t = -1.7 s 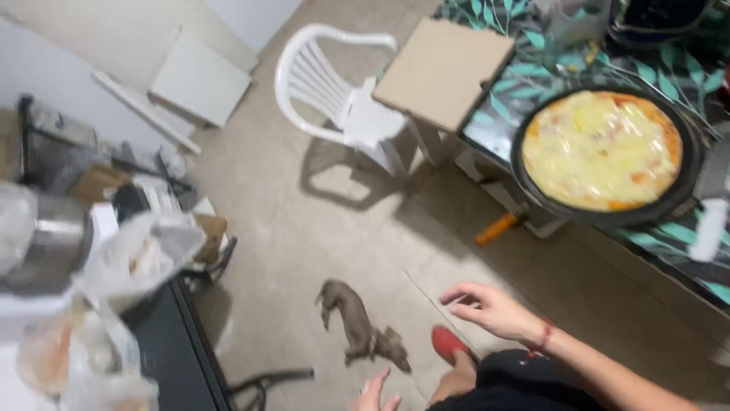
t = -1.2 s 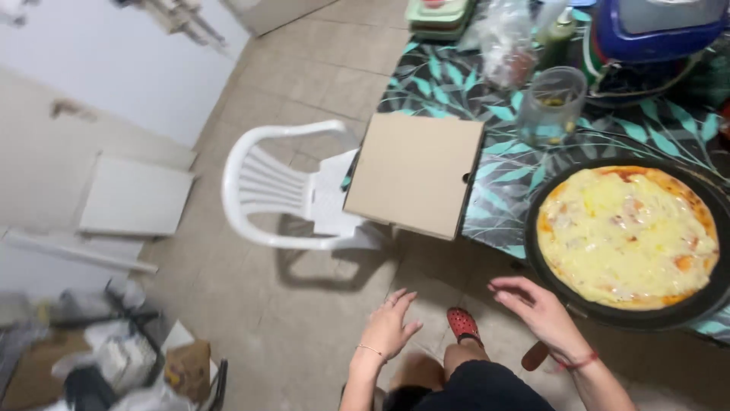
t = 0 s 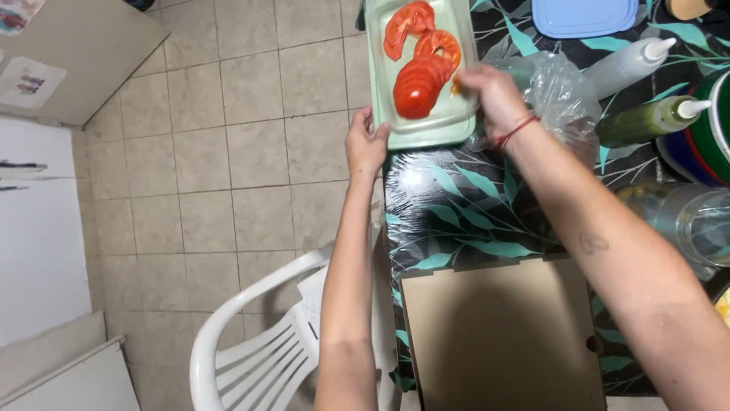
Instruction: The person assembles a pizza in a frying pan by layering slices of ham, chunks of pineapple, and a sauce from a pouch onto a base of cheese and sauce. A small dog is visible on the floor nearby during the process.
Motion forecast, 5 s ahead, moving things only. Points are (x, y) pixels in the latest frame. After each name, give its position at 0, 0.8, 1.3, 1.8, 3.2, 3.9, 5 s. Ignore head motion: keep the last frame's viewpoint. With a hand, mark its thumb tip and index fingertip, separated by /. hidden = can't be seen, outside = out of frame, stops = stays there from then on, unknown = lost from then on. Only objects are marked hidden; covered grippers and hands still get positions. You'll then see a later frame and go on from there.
clear container of tomato slices: (420, 63) (483, 219) stops
green lid of the tomato container: (424, 135) (402, 237) (414, 223) stops
green lid of the ham container: (430, 145) (430, 145) (405, 76) (452, 233) (580, 373) (521, 375) (509, 324)
clear container of ham: hidden (416, 87) (406, 85) (452, 243) (590, 393) (596, 373) (580, 372)
left hand: (386, 124)/(371, 106) (414, 188)/(432, 180) (373, 128)/(364, 142) (385, 305)/(381, 290) outside outside (552, 374)/(545, 366)
right hand: (463, 71)/(464, 65) (428, 260)/(454, 249) (475, 277)/(464, 268) (634, 386)/(599, 345) outside/(613, 395) outside/(666, 398) outside/(652, 391)

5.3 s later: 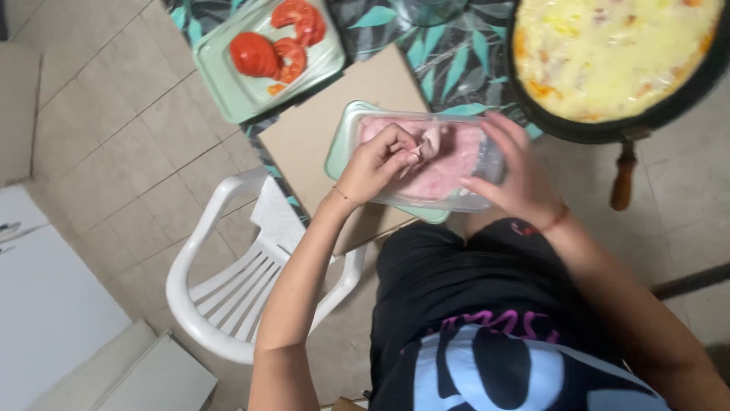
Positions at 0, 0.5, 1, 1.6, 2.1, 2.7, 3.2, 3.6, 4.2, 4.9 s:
pink ham slice: (427, 145) (593, 111) (602, 85) (602, 79) stops
pink ham slice: hidden hidden hidden hidden hidden (553, 141) (562, 41) stops
left hand: (416, 157)/(414, 149) (565, 110)/(561, 80) (563, 87)/(579, 61) (403, 150)/(403, 137) (404, 150)/(408, 153) (588, 121)/(575, 99) (530, 84)/(532, 54) (525, 79)/(519, 41) (494, 131)/(494, 124) (430, 161)/(422, 156)
right hand: (459, 186)/(481, 123) (615, 121)/(645, 78) (614, 99)/(629, 71) (584, 113)/(580, 101) (523, 156)/(517, 134) (567, 162)/(552, 133) (571, 38)/(565, 3) (573, 30)/outside (561, 63)/(550, 45) (507, 148)/(498, 123)

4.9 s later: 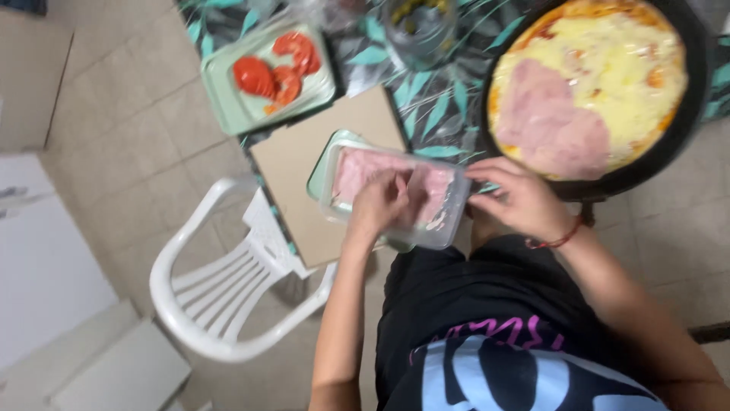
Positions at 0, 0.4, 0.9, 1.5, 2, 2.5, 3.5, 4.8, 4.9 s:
pink ham slice: (408, 188) (529, 143) (573, 56) (579, 46) stops
pink ham slice: hidden hidden hidden hidden hidden (353, 165) (572, 271) outside outside
left hand: (408, 194)/(401, 189) (509, 126)/(500, 114) (539, 63)/(536, 36) (366, 182)/(356, 178) (373, 186)/(367, 160) (338, 172)/(335, 173) (576, 265)/(563, 250) outside outside
right hand: (471, 197)/(466, 173) (545, 145)/(552, 121) (596, 61)/(602, 31) (588, 141)/(585, 153) (528, 182)/(534, 162) (539, 214)/(539, 196) (580, 308)/(573, 258) outside outside

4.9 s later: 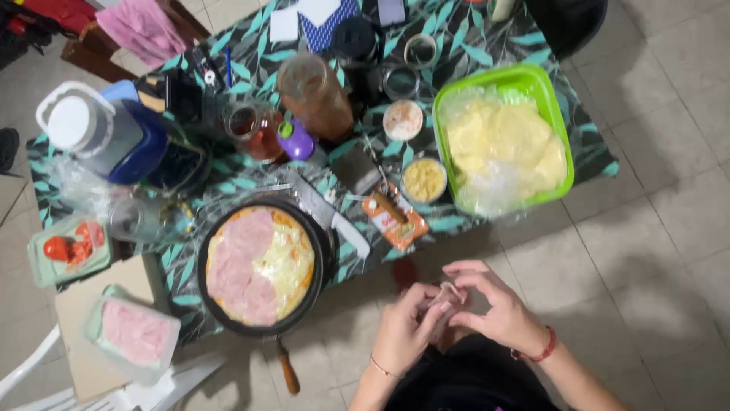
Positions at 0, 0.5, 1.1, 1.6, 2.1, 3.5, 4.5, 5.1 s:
pink ham slice: (445, 301) (464, 170) (460, 133) (457, 119) (448, 114) (443, 125) (451, 110) (444, 110)
left hand: (445, 306)/(441, 302) (461, 163)/(466, 157) (456, 121)/(459, 120) (451, 101)/(456, 101) (435, 90)/(443, 95) (432, 113)/(437, 120) (442, 115)/(445, 112) (440, 107)/(443, 105)
right hand: (448, 318)/(453, 289) (486, 190)/(480, 173) (477, 150)/(470, 137) (470, 139)/(459, 131) (476, 126)/(464, 119) (462, 136)/(453, 132) (457, 136)/(467, 88) (457, 121)/(450, 100)

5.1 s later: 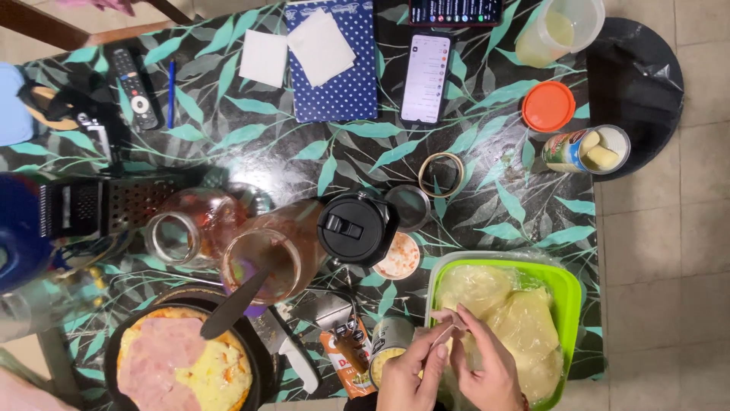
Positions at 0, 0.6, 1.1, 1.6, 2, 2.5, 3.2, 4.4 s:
pink ham slice: (447, 328) outside outside outside outside outside outside outside
left hand: (444, 348)/(449, 321) outside/(467, 403) outside outside outside outside/(193, 397) (157, 388)/(149, 373) (51, 373)/(38, 379)
right hand: (458, 339)/(460, 309) (483, 382)/(469, 372) (441, 408)/(437, 399) outside (237, 402)/(236, 387) (231, 385)/(231, 373) (236, 373)/(225, 367) (218, 365)/(220, 354)

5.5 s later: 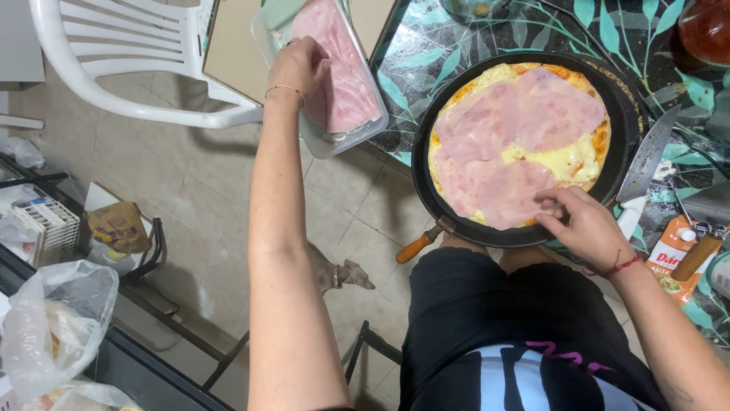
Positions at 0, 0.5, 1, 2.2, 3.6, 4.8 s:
pink ham slice: (319, 69) (398, 128) (566, 204) (563, 160) stops
pink ham slice: hidden hidden hidden hidden (303, 20) (518, 142)
left hand: (327, 62)/(319, 58) (394, 149)/(392, 143) (537, 200)/(541, 190) (337, 91)/(339, 80) (269, 18)/(265, 17) (549, 198)/(538, 148)
right hand: (540, 217)/(535, 199) (483, 230)/(498, 178) (593, 217)/(591, 203) (573, 171)/(573, 154) (561, 192)/(556, 176) (662, 242)/(675, 218)

